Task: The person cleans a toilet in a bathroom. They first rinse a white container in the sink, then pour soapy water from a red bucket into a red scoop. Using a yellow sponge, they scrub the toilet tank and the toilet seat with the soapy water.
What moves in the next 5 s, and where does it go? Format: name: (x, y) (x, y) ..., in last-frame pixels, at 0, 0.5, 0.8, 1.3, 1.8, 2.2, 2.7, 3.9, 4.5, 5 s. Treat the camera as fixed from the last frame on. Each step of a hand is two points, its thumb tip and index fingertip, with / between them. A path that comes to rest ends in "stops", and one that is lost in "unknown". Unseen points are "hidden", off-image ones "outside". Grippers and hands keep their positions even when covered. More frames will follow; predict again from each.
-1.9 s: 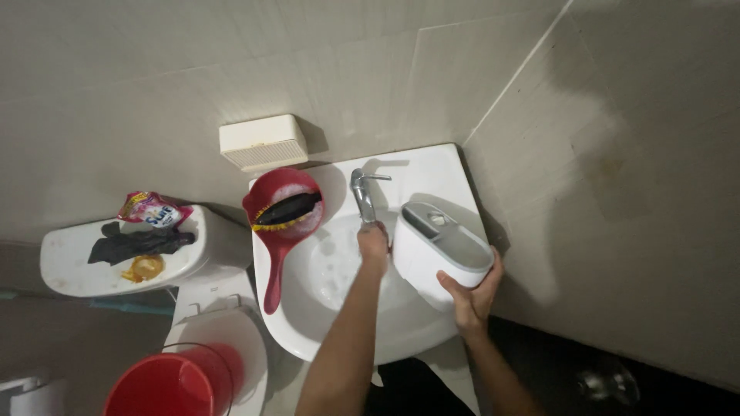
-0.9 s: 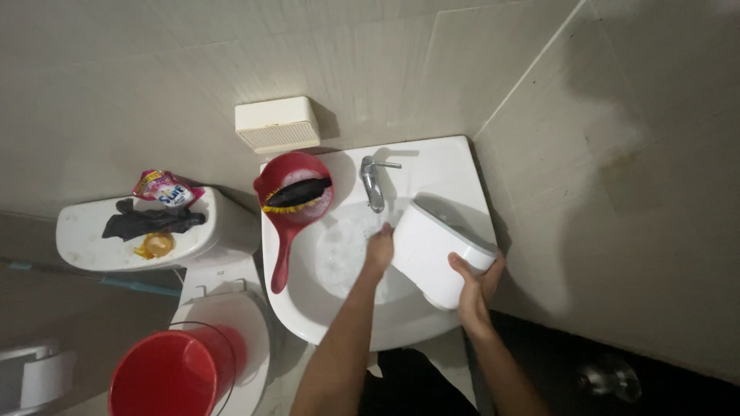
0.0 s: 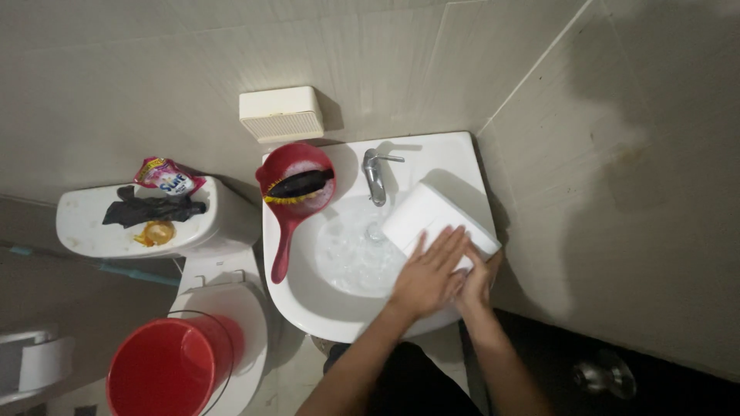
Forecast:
white container with grey top: (437, 228) (462, 238) (467, 238) (456, 248) (493, 197) (461, 209) (481, 198) (537, 155) (688, 132) (637, 145)
left hand: (465, 274)/(466, 236) (421, 230)/(397, 226) (434, 237)/(411, 233) (427, 232)/(433, 191) (383, 213)/(390, 169) (380, 227)/(381, 214) (408, 199)/(399, 182) (479, 126)/(462, 100) (652, 39)/(600, 56) (602, 66)/(568, 73)
right hand: (466, 244)/(478, 231) (459, 255)/(518, 244) (445, 280)/(512, 260) (505, 238)/(495, 198) (554, 184)/(512, 168) (511, 212)/(502, 200) (523, 220)/(514, 204) (566, 223)/(578, 198) (592, 241)/(677, 222) (573, 225)/(659, 219)

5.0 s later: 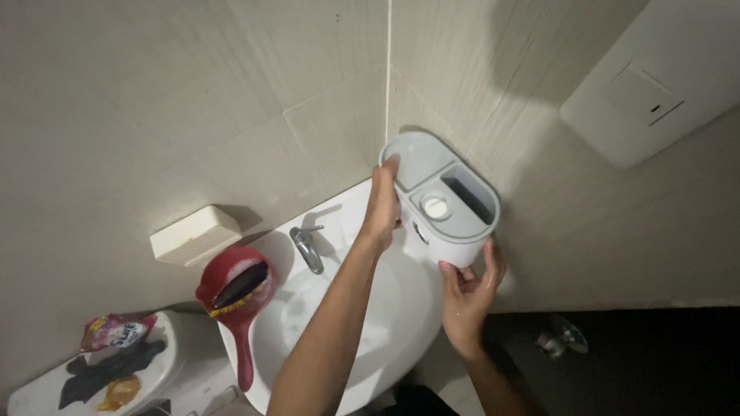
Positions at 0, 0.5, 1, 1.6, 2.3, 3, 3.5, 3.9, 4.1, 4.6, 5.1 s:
white container with grey top: (439, 199) (445, 183) (440, 192) (476, 218) stops
black plastic bag: (110, 370) (110, 370) (110, 370) (110, 370) (110, 370) (110, 370) (110, 370) (110, 370) (110, 370) outside outside
red water scoop: (236, 291) (236, 291) (236, 291) (236, 291) (235, 355) (239, 359) (219, 378) (195, 368) stops
chrome faucet lever: (306, 230) (306, 230) (306, 230) (306, 230) (306, 230) (306, 306) (269, 310) stops
left hand: (391, 161)/(391, 165) (387, 142)/(399, 152) (391, 152)/(398, 154) (329, 221)/(329, 216) (255, 393)/(221, 394) (257, 391)/(239, 392) outside outside outside outside outside
right hand: (443, 266)/(488, 239) (445, 257)/(490, 227) (443, 257)/(485, 234) (407, 294)/(426, 271) (336, 321)/(331, 320) (333, 304)/(327, 298) (255, 373)/(244, 369) outside outside outside/(114, 408) outside

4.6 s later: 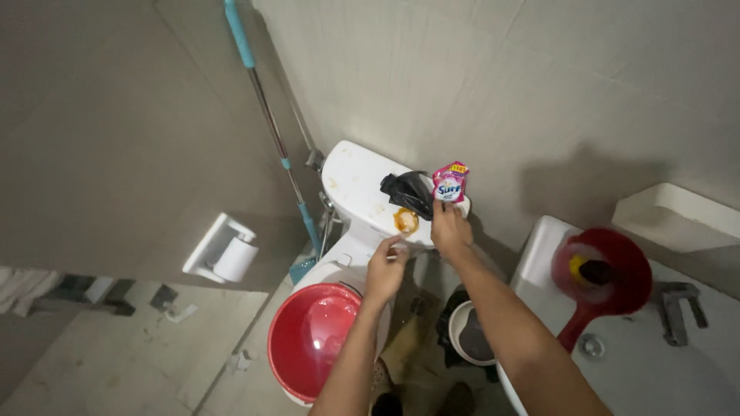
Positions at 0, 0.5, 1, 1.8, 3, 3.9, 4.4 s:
black plastic bag: (409, 192) (501, 195) outside outside hidden outside outside
soap in orange wrapper: (406, 220) (406, 220) (406, 220) (406, 220) (401, 227) outside outside
left hand: (404, 249)/(398, 236) (484, 228)/(481, 211) outside outside (373, 256)/(378, 253) outside outside
right hand: (438, 221)/(439, 199) (540, 251)/(560, 225) outside outside (390, 252)/(414, 203) outside outside

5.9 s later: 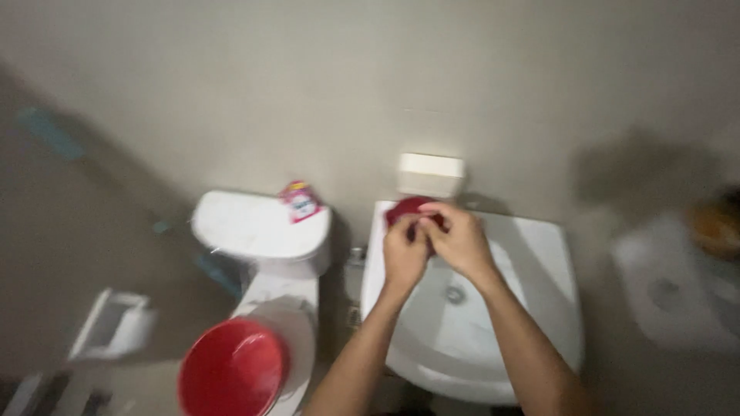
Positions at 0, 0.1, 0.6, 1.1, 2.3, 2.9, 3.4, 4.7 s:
pink Surf detergent sachet: (301, 201) (301, 201) (311, 219) (314, 215) (518, 222) (529, 220) stops
red water scoop: (409, 215) (409, 215) (409, 215) (409, 215) (409, 215) (409, 215) (417, 242) (308, 384)
red bucket: (232, 369) (232, 369) (232, 369) (232, 369) (232, 369) (232, 369) (232, 369) (210, 414)
left hand: (423, 223)/(424, 219) (375, 231)/(376, 227) (304, 257)/(305, 252) (307, 248)/(307, 243) (526, 263)/(507, 248) (471, 275)/(457, 258) (331, 340)/(324, 332) outside
right hand: (427, 220)/(427, 208) (376, 227)/(374, 218) (322, 228)/(319, 214) (329, 232)/(320, 215) (527, 244)/(526, 221) (510, 244)/(510, 243) (408, 267)/(401, 275) (350, 389)/(354, 404)

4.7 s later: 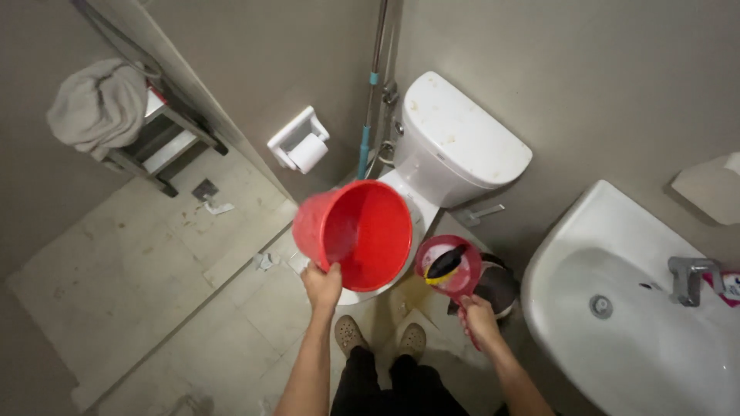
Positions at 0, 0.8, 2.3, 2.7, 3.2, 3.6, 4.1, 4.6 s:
red water scoop: (449, 267) (411, 260) (385, 259) (314, 266) (224, 258) (206, 228) (237, 205) (256, 200)
red bucket: (354, 233) (368, 188) (322, 179) (212, 235) (95, 261) (110, 229) (162, 196) (216, 182)
left hand: (335, 264)/(328, 262) (345, 254)/(328, 247) (301, 265)/(296, 271) (206, 296)/(188, 295) (122, 305)/(110, 301) (125, 266)/(120, 268) (166, 223)/(169, 232) (221, 208)/(223, 213)
right hand: (465, 294)/(462, 307) (432, 283)/(432, 295) (418, 280)/(422, 294) (351, 283)/(353, 295) (256, 281)/(252, 290) (236, 250)/(236, 260) (252, 229)/(255, 236) (264, 222)/(266, 228)

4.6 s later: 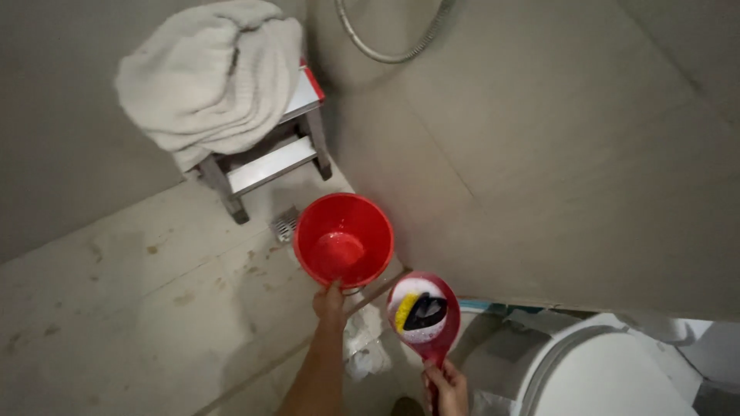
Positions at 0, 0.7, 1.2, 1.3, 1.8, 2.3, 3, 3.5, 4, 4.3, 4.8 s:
red water scoop: (423, 313) (445, 369) outside outside outside outside outside outside outside outside outside
black and yellow scrub brush: (420, 312) (420, 312) (420, 312) (420, 312) hidden hidden outside outside outside outside outside
left hand: (338, 280)/(333, 284) (389, 400)/(382, 384) outside outside outside unknown
right hand: (430, 360)/(427, 369) outside outside outside unknown

